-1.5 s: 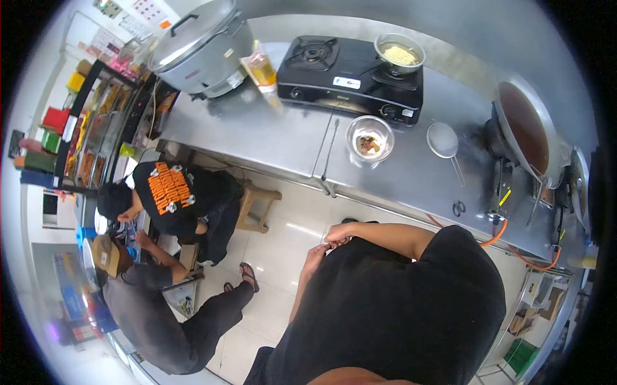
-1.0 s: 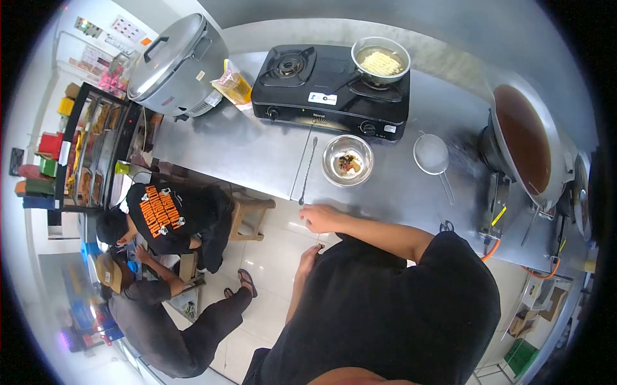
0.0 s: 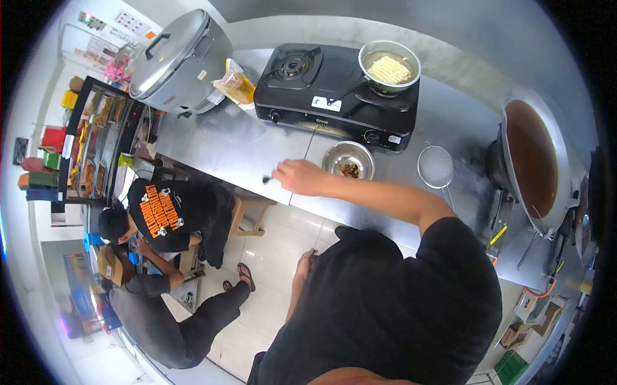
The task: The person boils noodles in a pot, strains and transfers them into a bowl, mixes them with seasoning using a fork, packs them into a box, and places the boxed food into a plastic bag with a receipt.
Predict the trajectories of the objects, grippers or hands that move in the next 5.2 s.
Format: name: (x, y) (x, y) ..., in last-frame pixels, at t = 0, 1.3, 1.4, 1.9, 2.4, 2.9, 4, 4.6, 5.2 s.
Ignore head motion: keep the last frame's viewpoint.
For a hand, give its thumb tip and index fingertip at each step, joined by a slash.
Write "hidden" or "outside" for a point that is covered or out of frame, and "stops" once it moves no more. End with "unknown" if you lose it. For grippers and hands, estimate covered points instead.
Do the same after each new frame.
long twisted metal bar spoon with fork end: (297, 175) (403, 61) (400, 54) (400, 52) (399, 52) (392, 51) (405, 45) (412, 54) (411, 58)
left hand: (311, 248)/(318, 250) (315, 247)/(322, 249) (316, 247)/(323, 249) (317, 247)/(324, 249) (317, 246)/(324, 249) (317, 246)/(323, 248) (315, 240)/(319, 243) (256, 187)/(264, 193) (257, 182)/(266, 192)
right hand: (284, 181)/(280, 175) (408, 46)/(411, 47) (408, 45)/(411, 45) (407, 39)/(410, 39) (404, 39)/(407, 40) (397, 38)/(399, 39) (412, 34)/(414, 35) (418, 39)/(418, 40) (413, 36)/(413, 38)

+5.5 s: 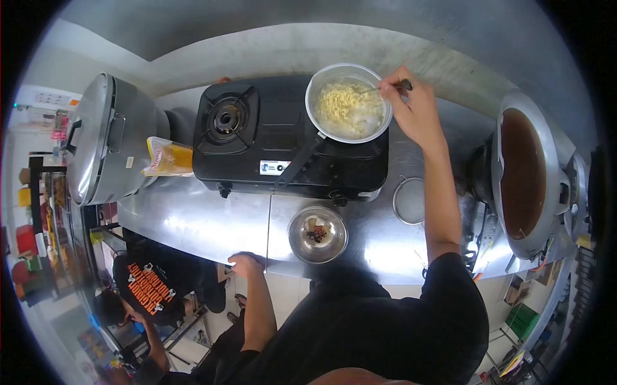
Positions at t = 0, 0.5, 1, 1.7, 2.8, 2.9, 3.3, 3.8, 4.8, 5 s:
long twisted metal bar spoon with fork end: (379, 89) (364, 92) (392, 124) (388, 108) (378, 115) (401, 109) (411, 123) (405, 233) (301, 368) (304, 376)
left hand: (229, 259)/(239, 262) (230, 258)/(239, 261) (229, 259)/(240, 260) (230, 259)/(240, 258) (231, 258)/(238, 258) (230, 259)/(237, 258) (227, 260)/(238, 256) (265, 285)/(274, 287) (298, 364)/(305, 357) (301, 369)/(306, 365)
right hand: (387, 85)/(387, 86) (371, 85)/(371, 88) (406, 113)/(406, 117) (400, 105)/(400, 107) (401, 118)/(404, 109) (417, 114)/(420, 107) (426, 136)/(428, 133) (418, 252)/(420, 253) (300, 376)/(298, 373) (310, 384)/(304, 384)

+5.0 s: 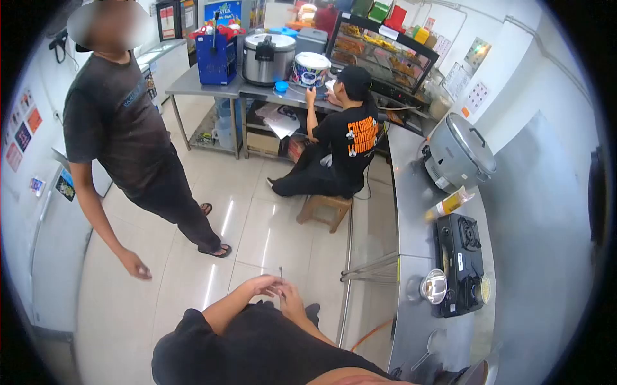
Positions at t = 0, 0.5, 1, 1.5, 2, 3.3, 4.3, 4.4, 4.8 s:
long twisted metal bar spoon with fork end: (281, 284) (283, 276) (292, 272) (282, 259) (271, 267) (284, 268) (342, 267) (363, 266) (449, 274)
left hand: (283, 280)/(287, 286) (286, 276)/(291, 278) (295, 274)/(299, 277) (283, 263)/(290, 265) (270, 261)/(276, 263) (287, 271)/(287, 273) (341, 265)/(341, 268) (358, 261)/(359, 264) (444, 264)/(442, 270)
right hand: (280, 293)/(279, 285) (288, 291)/(286, 286) (294, 288)/(292, 288) (286, 280)/(285, 281) (276, 289)/(277, 289) (293, 287)/(287, 289) (346, 286)/(340, 281) (375, 285)/(369, 278) (456, 274)/(450, 271)

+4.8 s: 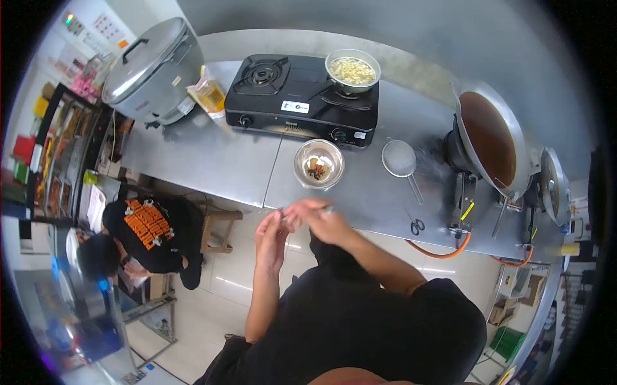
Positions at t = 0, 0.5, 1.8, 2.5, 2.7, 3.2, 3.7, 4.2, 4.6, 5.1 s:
long twisted metal bar spoon with fork end: (294, 212) (375, 55) (385, 51) (385, 50) (371, 61) (385, 65) (395, 69) (419, 78) (442, 85) (447, 85)
round wire mesh strainer: (399, 159) (399, 159) (399, 159) (399, 159) (399, 159) (399, 159) (399, 159) (399, 159) (399, 159) (384, 158)
left hand: (276, 214)/(286, 213) (341, 176)/(349, 184) (380, 164)/(380, 173) (338, 137)/(349, 141) (340, 138)/(348, 141) (345, 138)/(349, 145) (339, 131)/(351, 138) (333, 137)/(347, 141) (415, 206)/(424, 188) (403, 194)/(408, 189)
right hand: (297, 209)/(289, 215) (382, 54)/(383, 57) (390, 51)/(390, 57) (392, 48)/(391, 53) (372, 55)/(371, 61) (394, 58)/(390, 67) (409, 64)/(402, 71) (435, 74)/(426, 80) (455, 86)/(445, 91) (462, 87)/(450, 89)

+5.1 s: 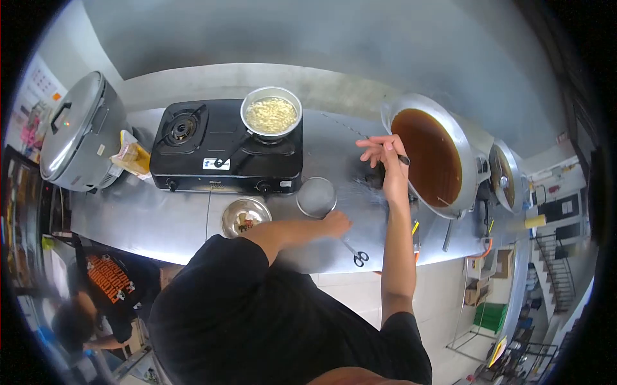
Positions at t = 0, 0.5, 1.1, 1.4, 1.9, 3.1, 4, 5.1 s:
long twisted metal bar spoon with fork end: (370, 140) (374, 108) (298, 114) (297, 118) (302, 101) (295, 112) (295, 96) (282, 98)
round wire mesh strainer: (316, 197) (293, 195) (256, 102) (262, 112) (266, 100) (269, 111) stops
left hand: (339, 232)/(345, 225) (276, 167)/(280, 168) (217, 105)/(222, 99) (229, 137)/(229, 126) (234, 117)/(236, 123) (240, 120)/(237, 122) (240, 127)/(240, 131) (246, 132)/(249, 140)
right hand: (389, 140)/(374, 142) (402, 114)/(387, 115) (310, 117)/(307, 117) (305, 124)/(303, 120) (319, 98)/(315, 99) (311, 108)/(302, 111) (312, 89)/(305, 94) (296, 89)/(293, 96)

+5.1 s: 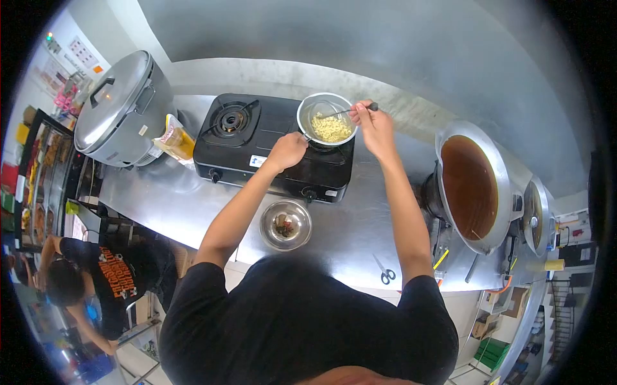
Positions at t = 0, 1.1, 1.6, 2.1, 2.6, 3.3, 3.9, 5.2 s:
long twisted metal bar spoon with fork end: (345, 112) (348, 112) (350, 118) (352, 123) (341, 107) (400, 131) (375, 188) (386, 206)
round wire mesh strainer: (329, 120) (328, 120) (330, 120) (333, 119) (327, 118) (322, 85) (332, 100) (334, 102)
yellow instant noodles: (331, 128) (329, 130) (330, 129) (330, 127) (330, 121) (328, 93) (340, 104) (341, 105)
left hand: (302, 138)/(303, 146) (302, 145)/(300, 144) (306, 142)/(303, 146) (300, 148)/(301, 140) (295, 135)/(302, 141) (284, 107)/(292, 114) (293, 124)/(301, 128) (299, 126)/(307, 131)
right hand: (361, 105)/(356, 111) (361, 106)/(354, 110) (356, 111)/(351, 117) (362, 115)/(358, 119) (353, 104)/(347, 106) (426, 139)/(416, 136) (398, 200)/(390, 198) (411, 220)/(403, 216)

